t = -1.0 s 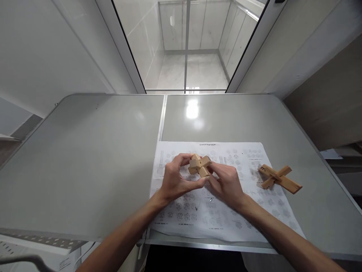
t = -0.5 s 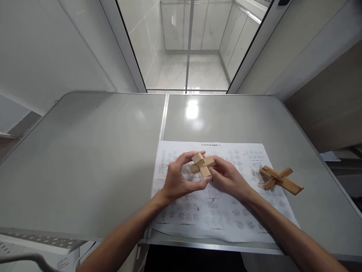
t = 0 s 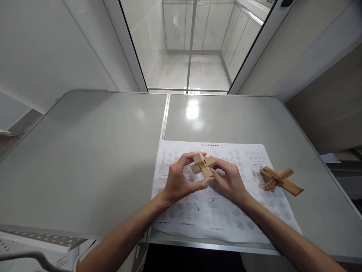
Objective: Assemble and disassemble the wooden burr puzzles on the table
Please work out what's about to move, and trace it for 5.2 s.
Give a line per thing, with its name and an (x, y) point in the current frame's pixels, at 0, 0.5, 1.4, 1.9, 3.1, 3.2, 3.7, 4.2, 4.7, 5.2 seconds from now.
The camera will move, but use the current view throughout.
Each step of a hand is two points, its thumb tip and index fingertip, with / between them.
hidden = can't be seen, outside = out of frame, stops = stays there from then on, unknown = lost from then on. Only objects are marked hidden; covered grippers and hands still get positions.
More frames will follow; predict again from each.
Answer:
light notched wooden block: (205, 165) (206, 165) (213, 167) (210, 170) (216, 177) stops
light notched wooden block: (203, 165) (202, 165) (184, 150) (191, 156) (205, 169) (205, 169) (206, 172) (207, 173) (206, 172) (205, 170)
light notched wooden block: (203, 163) (203, 164) (187, 148) (194, 155) (207, 169) (208, 169) (208, 172) (210, 174) (210, 173) (209, 171)
left hand: (212, 180)/(203, 157) (209, 178)/(202, 158) (176, 142)/(192, 148) (186, 150)/(200, 154) (211, 173)/(214, 171) (211, 172)/(215, 173) (208, 169)/(219, 175) (206, 168)/(218, 180) (217, 183)/(205, 171) (215, 180)/(206, 173)
right hand: (208, 167)/(207, 172) (206, 166)/(204, 172) (205, 168)/(206, 168) (204, 168)/(202, 164) (199, 178)/(202, 159) (200, 180)/(202, 159) (201, 184)/(202, 162) (201, 186)/(203, 162) (201, 178)/(201, 159) (200, 176)/(202, 160)

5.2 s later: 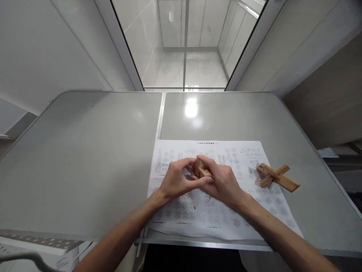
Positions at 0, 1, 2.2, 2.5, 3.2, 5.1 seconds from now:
light notched wooden block: (209, 177) (209, 177) (201, 174) (197, 174) (164, 148) (157, 145)
light notched wooden block: (200, 170) (195, 161) (194, 175) (192, 175) (161, 151) (155, 149)
light notched wooden block: (204, 170) (211, 158) (206, 171) (203, 171) (167, 145) (160, 142)
brown wooden slat with closed slot: (278, 178) (278, 178) (278, 178) (278, 178) (278, 178) (270, 177)
left hand: (210, 179)/(201, 173) (200, 166)/(200, 151) (204, 187)/(204, 161) (204, 182)/(201, 162) (172, 148)/(160, 141) (194, 174)/(185, 180)
right hand: (195, 176)/(196, 160) (207, 167)/(206, 146) (204, 167)/(202, 163) (205, 162)/(200, 158) (203, 164)/(199, 161) (283, 180)/(286, 199)

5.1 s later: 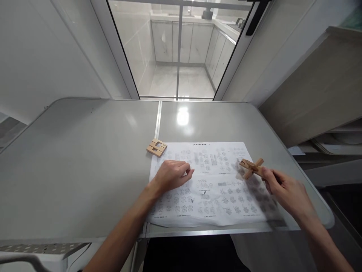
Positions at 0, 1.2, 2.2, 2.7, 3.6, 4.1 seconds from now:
brown wooden slat with closed slot: (253, 168) (203, 178) (202, 179) (205, 181) (206, 183) (207, 186)
brown notched wooden slat: (253, 168) (206, 186) (204, 181) (204, 186) stops
brown notched wooden slat: (252, 167) (207, 178) (209, 181) (207, 183) stops
left hand: (192, 170)/(184, 177) (210, 208)/(210, 174) (203, 196)/(210, 167) (209, 206)/(209, 172) (210, 206)/(207, 174) (210, 208)/(209, 176)
right hand: (262, 169)/(267, 186) (214, 174)/(218, 192) (223, 182)/(218, 176) (214, 186)/(208, 184) (214, 187)/(206, 186) (216, 190)/(208, 187)

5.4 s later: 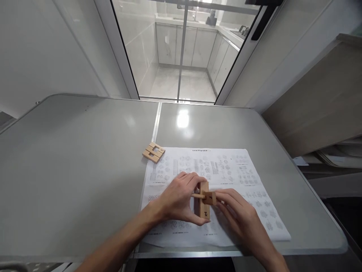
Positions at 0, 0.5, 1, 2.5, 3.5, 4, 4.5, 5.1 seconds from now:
brown wooden slat with closed slot: (210, 198) (211, 200) (209, 199) (216, 206) (235, 220) (254, 244) (229, 218) (206, 194)
brown notched wooden slat: (204, 202) (203, 199) (204, 201) (206, 172) stops
brown notched wooden slat: (205, 197) (205, 197) (202, 196) (215, 199) (233, 206) (245, 216) (251, 198) (215, 162)
left hand: (209, 223)/(209, 186) (206, 214)/(208, 188) (211, 225)/(208, 186) (209, 205)/(212, 196) (220, 221)/(218, 218) (241, 247)/(231, 238) (220, 227)/(221, 225) (204, 184)/(191, 193)
right hand: (219, 202)/(210, 200) (218, 206)/(212, 196) (218, 197)/(211, 195) (216, 176)/(212, 175) (238, 180)/(236, 199) (259, 190)/(252, 213) (254, 178)/(250, 195) (211, 159)/(212, 167)

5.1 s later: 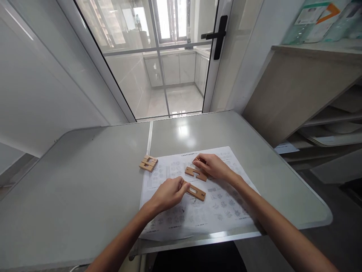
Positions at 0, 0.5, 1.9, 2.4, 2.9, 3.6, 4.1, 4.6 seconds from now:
brown wooden slat with closed slot: (194, 191) (194, 188) (162, 197) (149, 197) (143, 200) (141, 198) stops
brown notched wooden slat: (196, 174) (196, 174) (165, 188) (151, 187) (149, 188) (145, 186) stops
brown notched wooden slat: (201, 163) (200, 161) (166, 181) (152, 178) (148, 176) stops
left hand: (190, 183)/(181, 192) (188, 181)/(179, 188) (168, 189)/(169, 179) (155, 192)/(154, 177) (157, 197)/(152, 177) (205, 180)/(201, 160) stops
right hand: (194, 161)/(198, 168) (192, 160)/(191, 162) (201, 155)/(199, 157) (200, 157)/(198, 158) (200, 157)/(198, 159) stops

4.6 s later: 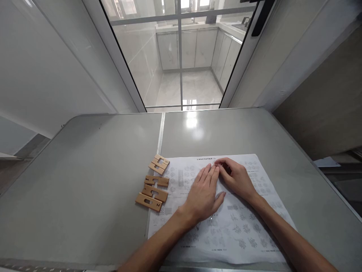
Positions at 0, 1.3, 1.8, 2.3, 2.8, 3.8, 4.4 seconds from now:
light notched wooden block: (159, 165) (159, 165) (159, 165) (163, 165) (162, 165) (208, 183) (208, 184)
light notched wooden block: (157, 168) (157, 168) (157, 168) (158, 169) (159, 169) (204, 186) (201, 185)
light notched wooden block: (162, 160) (162, 160) (162, 160) (164, 161) (164, 160) (213, 181) (214, 182)
left hand: (226, 194)/(222, 167) (225, 195)/(220, 169) (213, 180)/(216, 164) (171, 166)/(162, 151) (168, 166)/(155, 152) (214, 191)/(215, 168) (208, 200)/(203, 176)
right hand: (218, 165)/(215, 165) (218, 165)/(214, 166) (218, 166)/(215, 166) (218, 167)/(215, 167) (218, 167)/(215, 167) (219, 165)/(215, 166) (214, 172)/(212, 170)

